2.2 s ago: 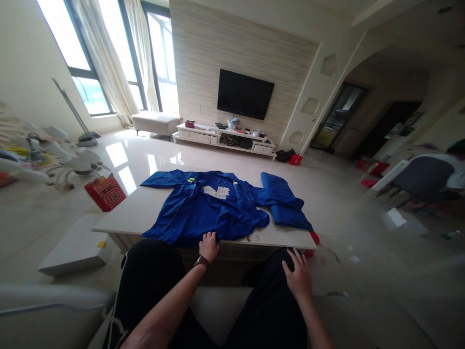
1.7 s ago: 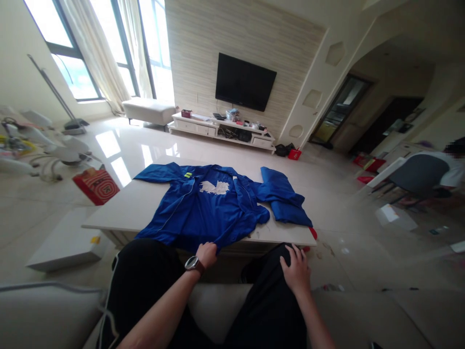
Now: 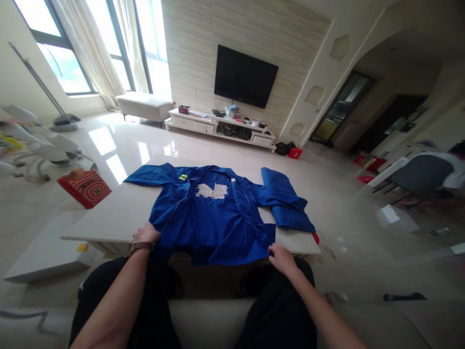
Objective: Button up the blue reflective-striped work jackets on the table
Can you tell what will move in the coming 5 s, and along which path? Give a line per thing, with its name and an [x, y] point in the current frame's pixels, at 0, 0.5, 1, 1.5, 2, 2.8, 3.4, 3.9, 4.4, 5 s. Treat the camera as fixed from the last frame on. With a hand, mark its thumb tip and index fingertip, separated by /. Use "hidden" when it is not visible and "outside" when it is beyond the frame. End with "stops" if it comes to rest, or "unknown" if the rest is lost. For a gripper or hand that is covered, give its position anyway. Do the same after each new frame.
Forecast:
blue work jacket with reflective stripes: [211, 210] [212, 212] [213, 211] [209, 208] [208, 196] [208, 200] [210, 193] [211, 192] stops
left hand: [163, 231]/[152, 228] [166, 219]/[161, 222] [207, 224]/[207, 217] [195, 229]/[188, 214] [196, 208]/[190, 197] [204, 215]/[200, 199] [205, 200]/[201, 189] [203, 223]/[210, 219] [210, 217]/[213, 216] [210, 207]/[213, 205]
right hand: [272, 253]/[268, 252] [270, 242]/[271, 241] [272, 240]/[273, 230] [226, 246]/[227, 228] [223, 215]/[224, 204] [225, 219]/[230, 208] [227, 205]/[229, 197] [221, 225]/[221, 219] [231, 197]/[233, 198] [228, 199]/[232, 196]

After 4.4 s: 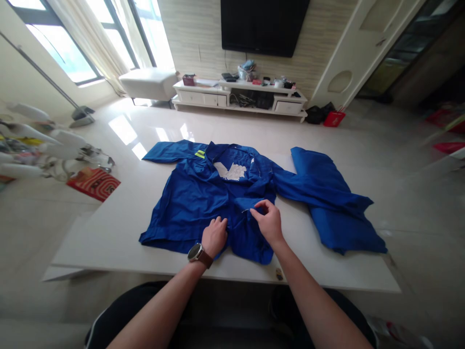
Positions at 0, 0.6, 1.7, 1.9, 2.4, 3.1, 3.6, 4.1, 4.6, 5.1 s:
left hand: [224, 231]/[228, 229] [221, 222]/[225, 220] [227, 222]/[234, 222] [227, 223]/[234, 223] [225, 222]/[233, 222] [228, 222]/[233, 218] [230, 220]/[229, 214] [228, 221]/[228, 214] [225, 219]/[226, 214] [227, 220]/[230, 220]
right hand: [251, 209]/[254, 208] [248, 214]/[253, 206] [239, 213]/[239, 210] [238, 217]/[234, 217] [235, 217]/[235, 219] [233, 220]/[235, 220] [233, 221]/[234, 221] [231, 220]/[233, 221] stops

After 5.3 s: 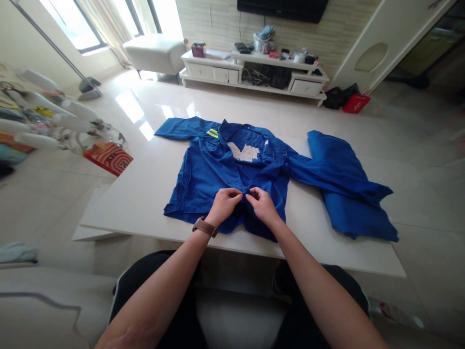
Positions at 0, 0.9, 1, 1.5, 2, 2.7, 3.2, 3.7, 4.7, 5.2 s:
left hand: [242, 196]/[244, 198] [243, 197]/[244, 194] [244, 198]/[244, 195] [245, 197]/[242, 194] [241, 196]/[243, 193] [242, 197]/[243, 196] [242, 195]/[241, 199] [246, 200]/[241, 206] [243, 196]/[235, 194] [243, 194]/[235, 194]

